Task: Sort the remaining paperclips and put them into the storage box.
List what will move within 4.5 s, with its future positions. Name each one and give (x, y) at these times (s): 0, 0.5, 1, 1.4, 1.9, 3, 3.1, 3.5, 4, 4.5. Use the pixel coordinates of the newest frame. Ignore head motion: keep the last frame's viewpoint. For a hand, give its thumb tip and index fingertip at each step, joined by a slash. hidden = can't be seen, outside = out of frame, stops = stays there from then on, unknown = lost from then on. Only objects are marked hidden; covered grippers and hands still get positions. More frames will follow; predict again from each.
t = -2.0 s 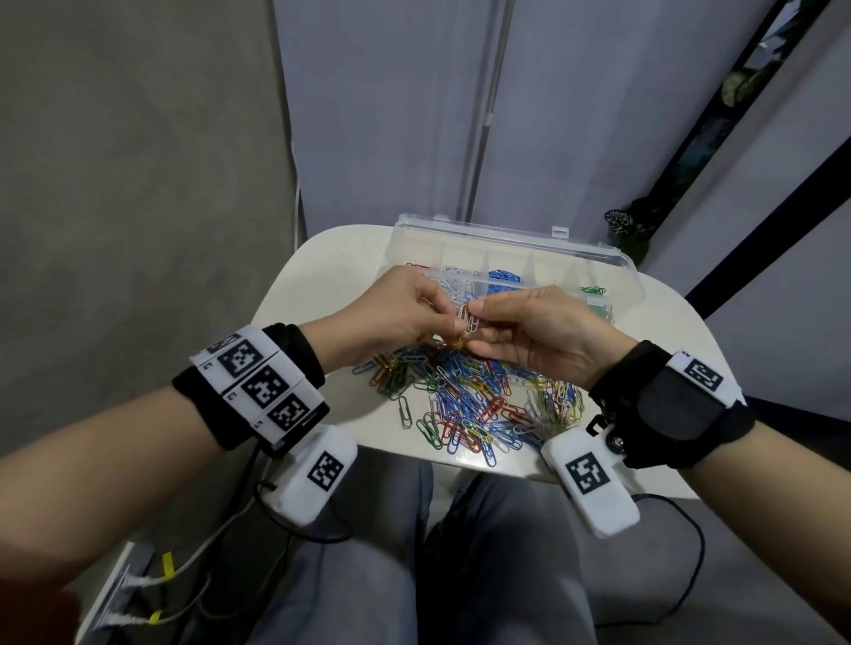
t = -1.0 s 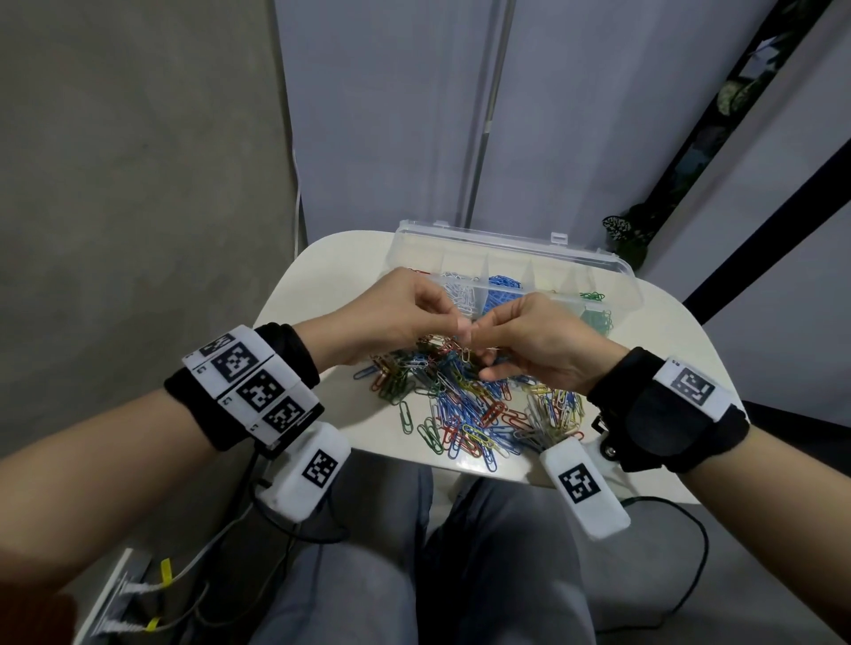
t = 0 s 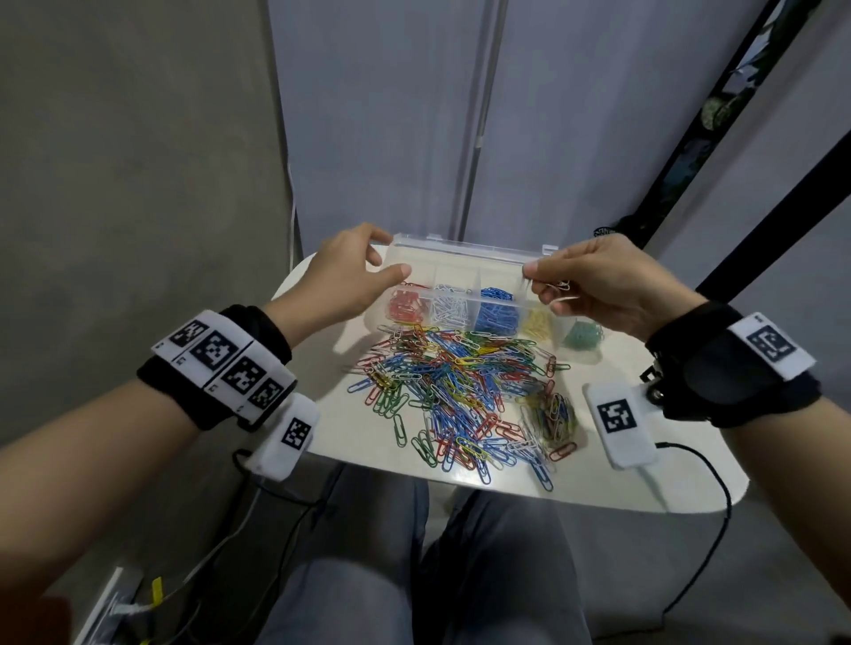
green paperclip: hidden hidden hidden hidden hidden (475, 333) (472, 333) (456, 329) (528, 264) (594, 282)
left hand: (408, 265)/(392, 240) (405, 263)/(392, 235) (404, 265)/(391, 240) (406, 265)/(393, 242) (444, 273)/(440, 260) (448, 339)/(439, 343) (448, 337)/(440, 340) (448, 329)/(444, 331) (397, 256)/(384, 252) (394, 256)/(393, 229)
right hand: (523, 275)/(525, 282) (458, 262)/(470, 261) (503, 391)/(485, 343) (496, 373)/(488, 352) (494, 352)/(496, 342) (481, 341)/(484, 346) (476, 336)/(484, 343) (460, 338)/(467, 339) (519, 261)/(531, 275) (589, 258)/(600, 273)

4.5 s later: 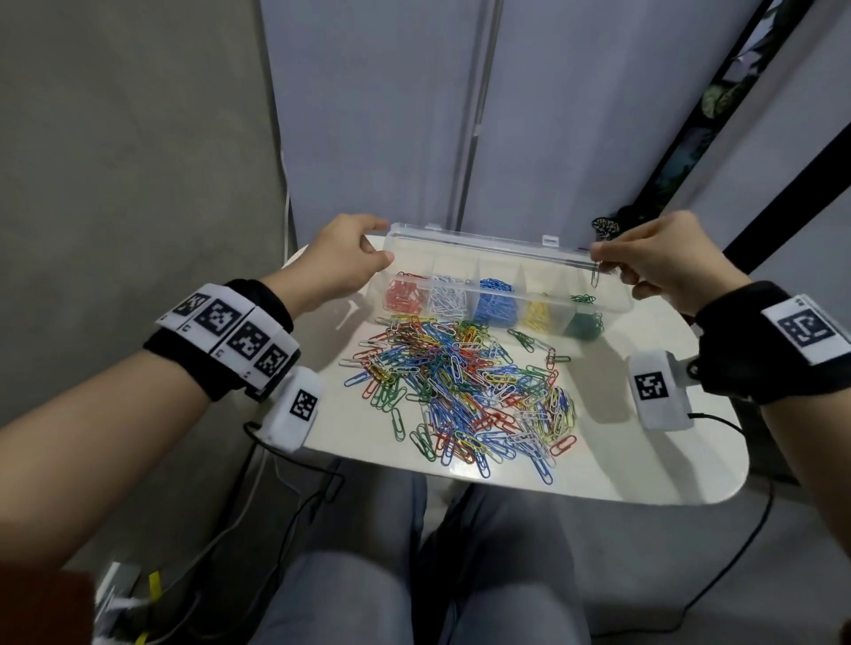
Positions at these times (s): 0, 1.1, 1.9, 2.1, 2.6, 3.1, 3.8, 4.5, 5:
green paperclip: (521, 339) (521, 339) (521, 339) (520, 337) (538, 339) (593, 273) hidden hidden hidden
right hand: (590, 248)/(600, 263) (537, 356)/(539, 354) (533, 333)/(531, 325) (518, 335)/(520, 318) (535, 329)/(536, 333) (597, 271)/(599, 266) (569, 365)/(572, 364) (528, 341)/(530, 340) (520, 351)/(530, 354)

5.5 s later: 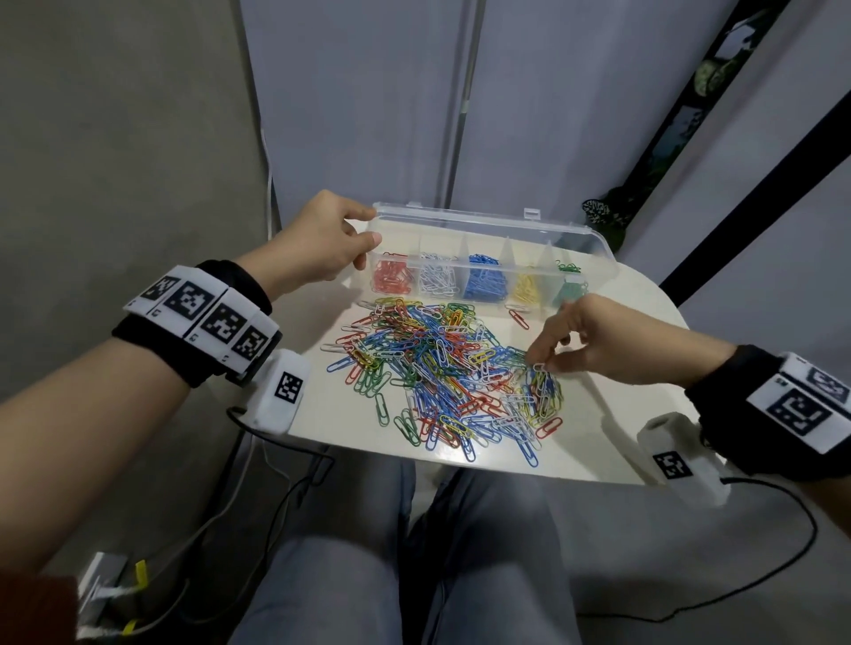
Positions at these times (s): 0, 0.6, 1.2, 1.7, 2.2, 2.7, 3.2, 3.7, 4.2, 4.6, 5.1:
white paperclip: hidden hidden (537, 395) (516, 254) hidden hidden hidden hidden hidden hidden hidden
white paperclip: hidden hidden hidden hidden hidden hidden (477, 329) (483, 278) hidden hidden hidden
right hand: (549, 368)/(525, 364) (548, 376)/(545, 368) (543, 401)/(531, 394) (510, 259)/(515, 256) (459, 261)/(451, 251) (462, 328)/(452, 337) (491, 336)/(467, 323) (483, 275)/(488, 276) (451, 240)/(449, 230) (465, 331)/(451, 327) (478, 310)/(470, 302)

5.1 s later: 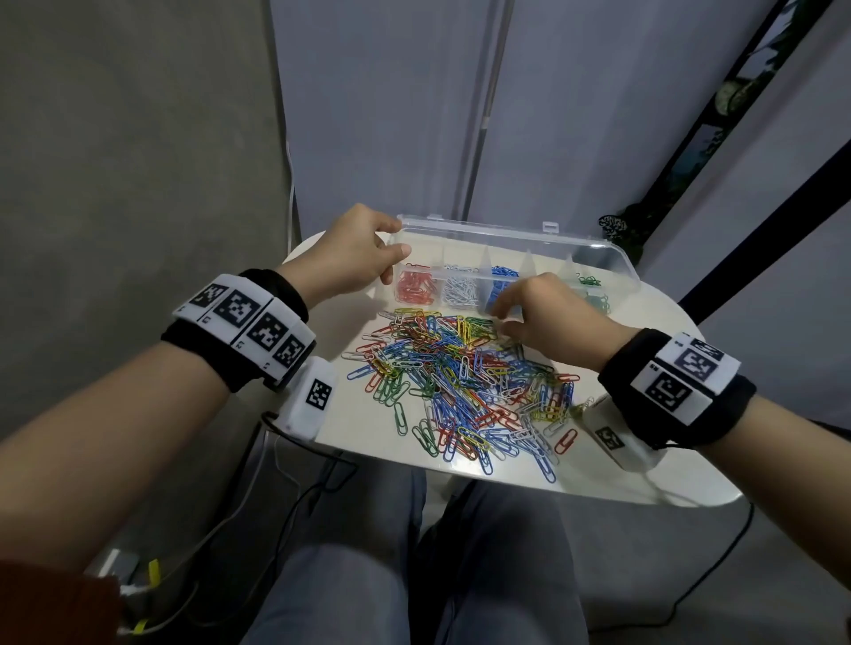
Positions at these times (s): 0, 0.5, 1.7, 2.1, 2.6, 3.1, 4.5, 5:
pile of mixed colored paperclips: (461, 386) (461, 386) (461, 386) (461, 386) (461, 386) (461, 386) (495, 395) (478, 379)
white paperclip: hidden (511, 337) (508, 269) (473, 235) hidden hidden hidden hidden
left hand: (408, 242)/(397, 219) (406, 242)/(397, 219) (403, 241)/(397, 218) (403, 240)/(398, 217) (402, 241)/(398, 220) (404, 241)/(396, 220) (453, 452)/(475, 336) (407, 403)/(409, 320)
right hand: (497, 323)/(488, 315) (514, 330)/(509, 329) (502, 265)/(508, 263) (471, 228)/(477, 226) (545, 363)/(520, 336) (526, 380)/(502, 332) (563, 456)/(589, 408) (489, 447)/(465, 429)

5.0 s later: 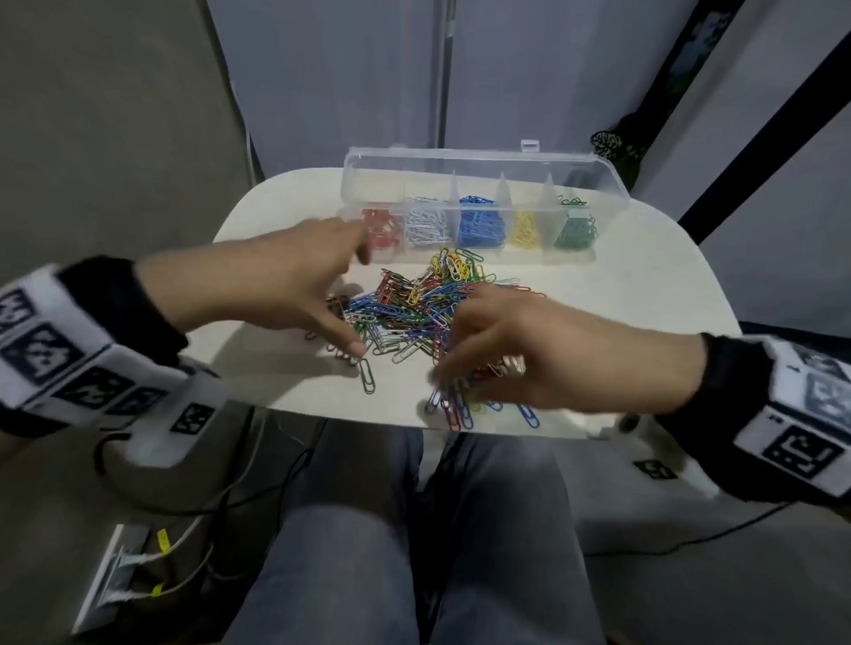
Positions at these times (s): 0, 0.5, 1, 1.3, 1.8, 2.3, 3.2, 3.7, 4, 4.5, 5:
red paperclip: hidden hidden hidden hidden hidden hidden hidden (528, 294) (514, 207) hidden hidden
left hand: (367, 359)/(369, 268) (386, 354)/(377, 292) (412, 281)/(393, 240) (370, 163)/(340, 146) (344, 195)/(339, 204) (347, 191)/(341, 202) (345, 190)/(339, 210) stops
right hand: (460, 398)/(433, 381) (463, 375)/(465, 383) (494, 301)/(474, 261) (485, 291)/(486, 275) (512, 277)/(506, 270) (521, 272)/(518, 264) (544, 298)/(538, 285) (530, 297)/(531, 291) (516, 222)/(526, 216) (383, 174)/(389, 168) (406, 288)/(379, 287)

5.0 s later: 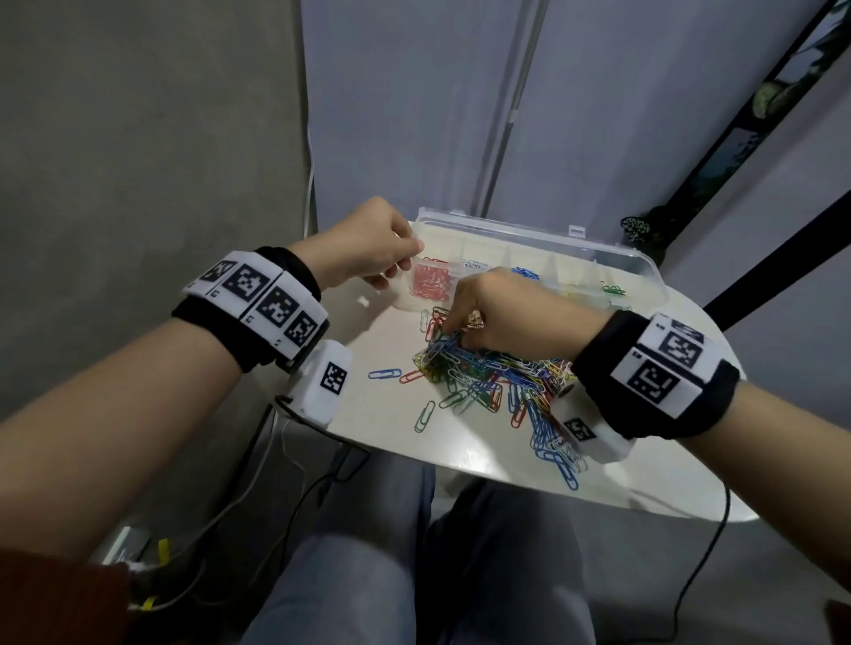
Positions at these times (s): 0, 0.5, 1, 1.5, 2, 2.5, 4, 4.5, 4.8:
red paperclip: hidden hidden (467, 354) (454, 219) hidden hidden hidden hidden hidden
right hand: (464, 338)/(439, 333) (484, 316)/(487, 314) (468, 360)/(458, 354) (451, 219)/(461, 223) (489, 337)/(477, 325) (475, 351)/(476, 353) (503, 374)/(479, 370) (499, 394)/(476, 396) (503, 398)/(500, 407)

